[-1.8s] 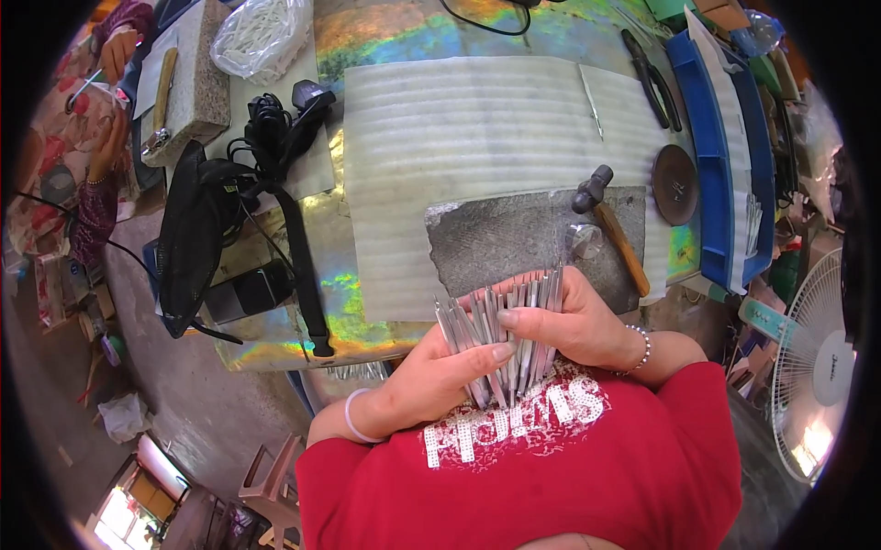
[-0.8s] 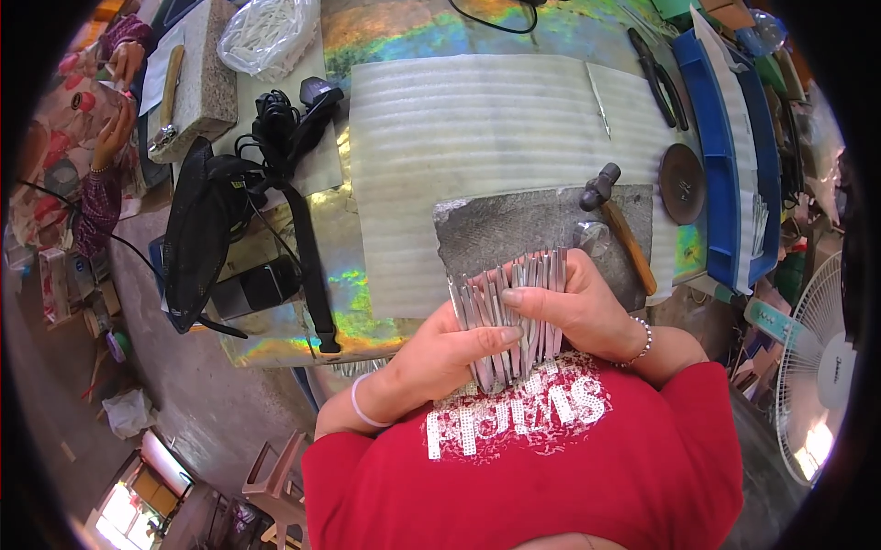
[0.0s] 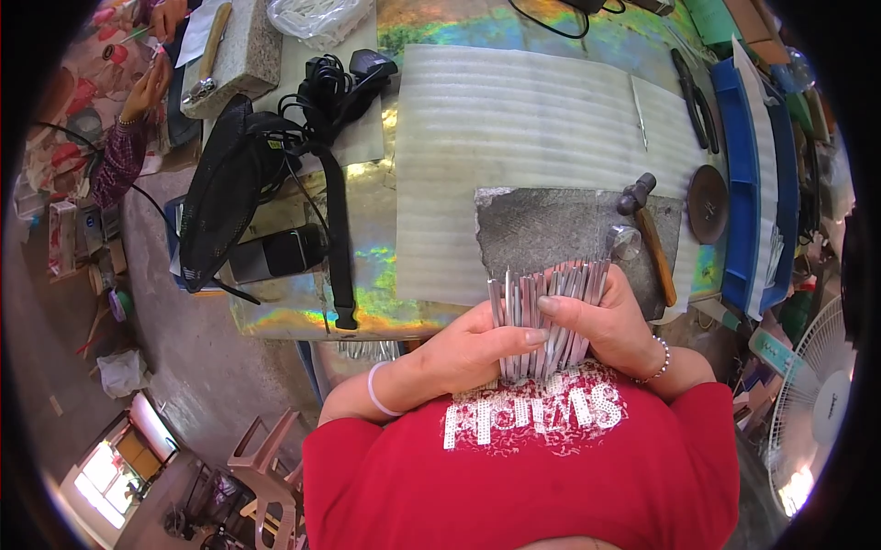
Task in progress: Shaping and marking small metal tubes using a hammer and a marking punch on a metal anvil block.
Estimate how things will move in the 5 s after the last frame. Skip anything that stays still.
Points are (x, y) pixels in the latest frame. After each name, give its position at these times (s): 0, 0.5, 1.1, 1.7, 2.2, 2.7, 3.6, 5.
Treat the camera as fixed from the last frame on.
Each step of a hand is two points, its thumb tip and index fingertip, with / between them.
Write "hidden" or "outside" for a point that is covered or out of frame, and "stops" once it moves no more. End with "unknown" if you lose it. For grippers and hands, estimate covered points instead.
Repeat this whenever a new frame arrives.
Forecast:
large bundle of silver metal tubes: (546, 320) (545, 319) (555, 318) (573, 353) (572, 404) (516, 449) (409, 424) (334, 376)
left hand: (537, 335)/(563, 297) (537, 338)/(557, 283) (533, 334)/(551, 289) (543, 357)/(559, 311) (536, 381)/(555, 336) (510, 412)/(532, 371) (456, 390)/(450, 374) (376, 361)/(364, 356)
right hand: (546, 302)/(536, 299) (540, 306)/(533, 291) (552, 298)/(533, 295) (566, 315)/(534, 300) (565, 342)/(527, 321) (530, 379)/(503, 363) (446, 347)/(428, 352) (422, 362)/(420, 367)

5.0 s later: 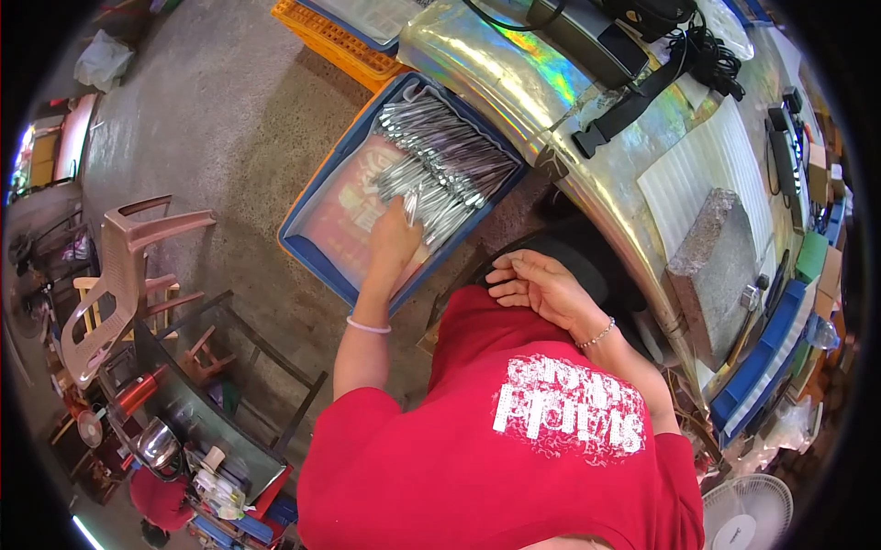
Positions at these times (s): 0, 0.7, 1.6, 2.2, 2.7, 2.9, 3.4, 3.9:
large bundle of silver metal tubes: (403, 186) (424, 188) stops
left hand: (418, 223)/(406, 207) (428, 118)/(424, 120) (437, 136)/(429, 120) (427, 142)/(427, 126) (403, 147)/(401, 142) (413, 150)/(400, 140) (442, 152)/(443, 146) (389, 151)/(386, 147)

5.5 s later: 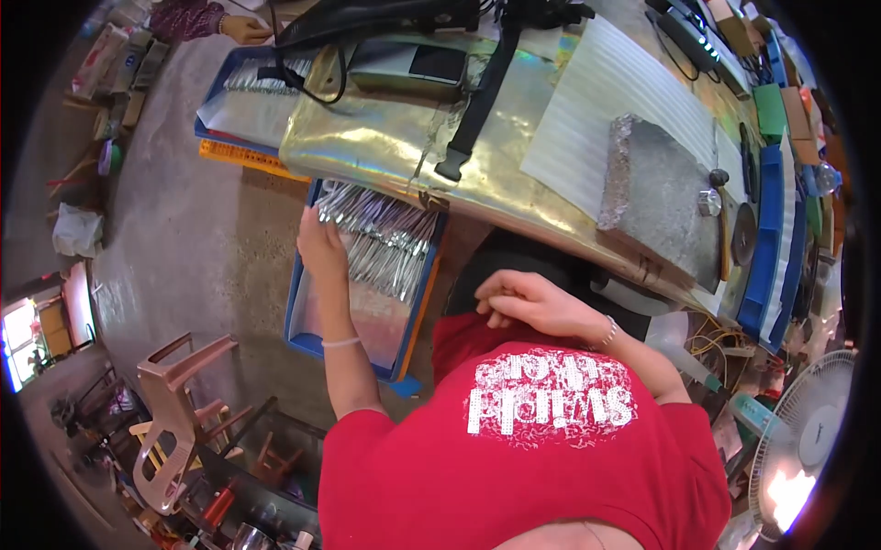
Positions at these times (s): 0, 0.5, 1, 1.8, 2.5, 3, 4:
small bundle of silver metal tubes: hidden (814, 336) (794, 338) (778, 313) (770, 313) (804, 337) (619, 100)
left hand: (335, 222)/(320, 205) (711, 360)/(686, 298) (740, 370)/(730, 332) (715, 363)/(726, 340) (720, 374)/(728, 347) (706, 363)/(721, 335) (590, 132)/(585, 64)
right hand: (498, 298)/(485, 297) (666, 355)/(655, 352) (776, 345)/(785, 341) (759, 322)/(771, 321) (766, 319)/(772, 310) (805, 324)/(806, 325) (608, 87)/(606, 85)

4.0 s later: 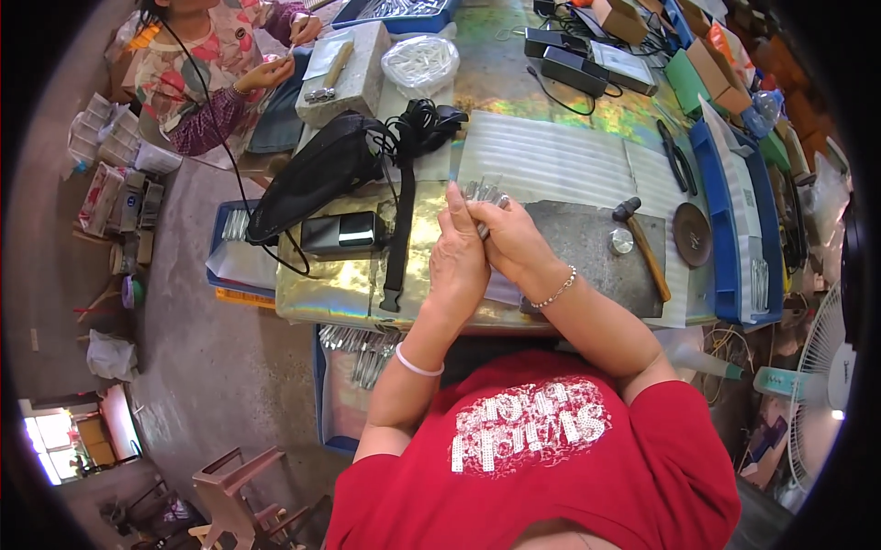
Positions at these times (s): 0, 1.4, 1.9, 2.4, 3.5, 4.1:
small bundle of silver metal tubes: (480, 206) (487, 224) stops
ball-peen hammer with wooden handle: (644, 245) (644, 245) (637, 238) (677, 254) (694, 296) (728, 284)
left hand: (476, 237)/(448, 187) (461, 237)/(451, 219) (461, 231)/(452, 214) (447, 224)/(441, 212) (688, 334)/(686, 327) (628, 275)/(621, 259)
right hand: (467, 201)/(467, 198) (651, 254)/(655, 226) (646, 263)/(647, 229) (667, 270)/(671, 251) (681, 295)/(684, 290) (713, 285)/(712, 281)

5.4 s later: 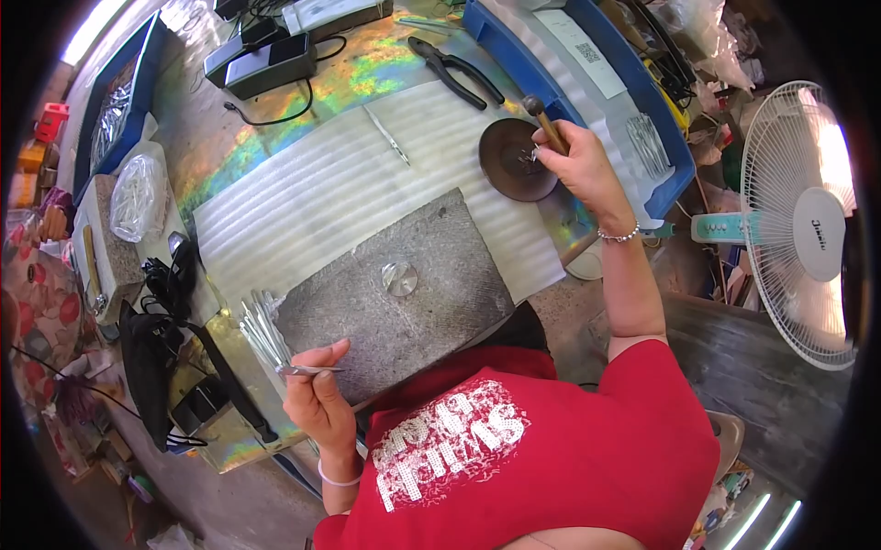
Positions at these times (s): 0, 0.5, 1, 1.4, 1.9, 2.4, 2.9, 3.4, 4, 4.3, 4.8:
ball-peen hammer with wooden handle: (555, 137) (550, 139) (463, 308) (436, 354) (446, 357) (451, 274) (409, 300) (460, 272) (465, 288) (463, 290) (459, 299)
slim silver metal tube: (310, 370) (330, 368) (344, 350) (348, 372) (345, 393) (328, 389) (326, 360) (344, 338) (344, 342) (345, 340) (388, 359)
small round steel anvil block: (399, 279) (399, 279) (399, 279) (399, 279) (399, 279) (399, 279) (387, 321) stops
left hand: (322, 367)/(325, 352) (342, 358)/(340, 345) (366, 364)/(372, 349) (353, 381)/(367, 372) (371, 401)/(376, 385) (343, 392)/(349, 382) (362, 359)/(358, 350) (373, 330)/(376, 325) (373, 331)/(372, 325) (374, 331)/(374, 323) (387, 337)/(390, 327)
right hand: (542, 148)/(543, 144) (538, 146)/(543, 146) (449, 342)/(438, 334) (418, 392)/(404, 380) (427, 393)/(413, 381) (430, 318)/(425, 271) (408, 332)/(393, 290) (457, 299)/(438, 260) (460, 310)/(445, 276) (458, 314)/(443, 277) (456, 328)/(437, 277)

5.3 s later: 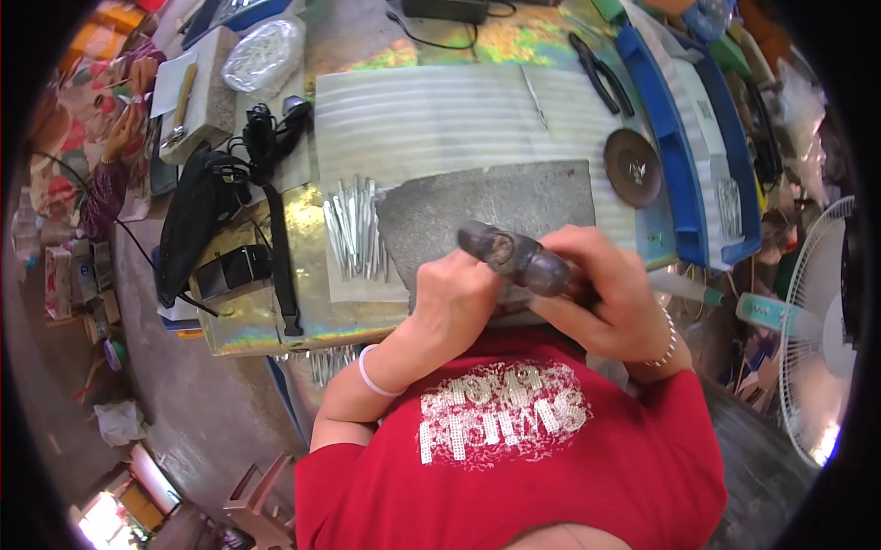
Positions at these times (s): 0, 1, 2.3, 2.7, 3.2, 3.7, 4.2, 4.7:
ball-peen hammer with wooden handle: (562, 279) (613, 320) (538, 226) stops
slim silver metal tube: (490, 272) (512, 256) (443, 221) (436, 241) (429, 258) (491, 255) (513, 274) (517, 283)
slim silver metal tube: (534, 96) (534, 96) (534, 96) (534, 96) (540, 171) (538, 287) (527, 275) (530, 285)
left hand: (498, 271)/(508, 255) (496, 262)/(502, 256) (472, 242)/(474, 225) (443, 238)/(453, 238) (432, 257)/(452, 246) (484, 273)/(492, 250) (500, 297)/(501, 281) (504, 304)/(504, 294)
right hand: (541, 306)/(542, 259) (607, 353)/(609, 292) (570, 304)/(562, 268) (570, 478)/(531, 446) (532, 78)/(537, 66) (537, 255)/(531, 253) (510, 283)/(509, 262) (510, 300)/(517, 280)

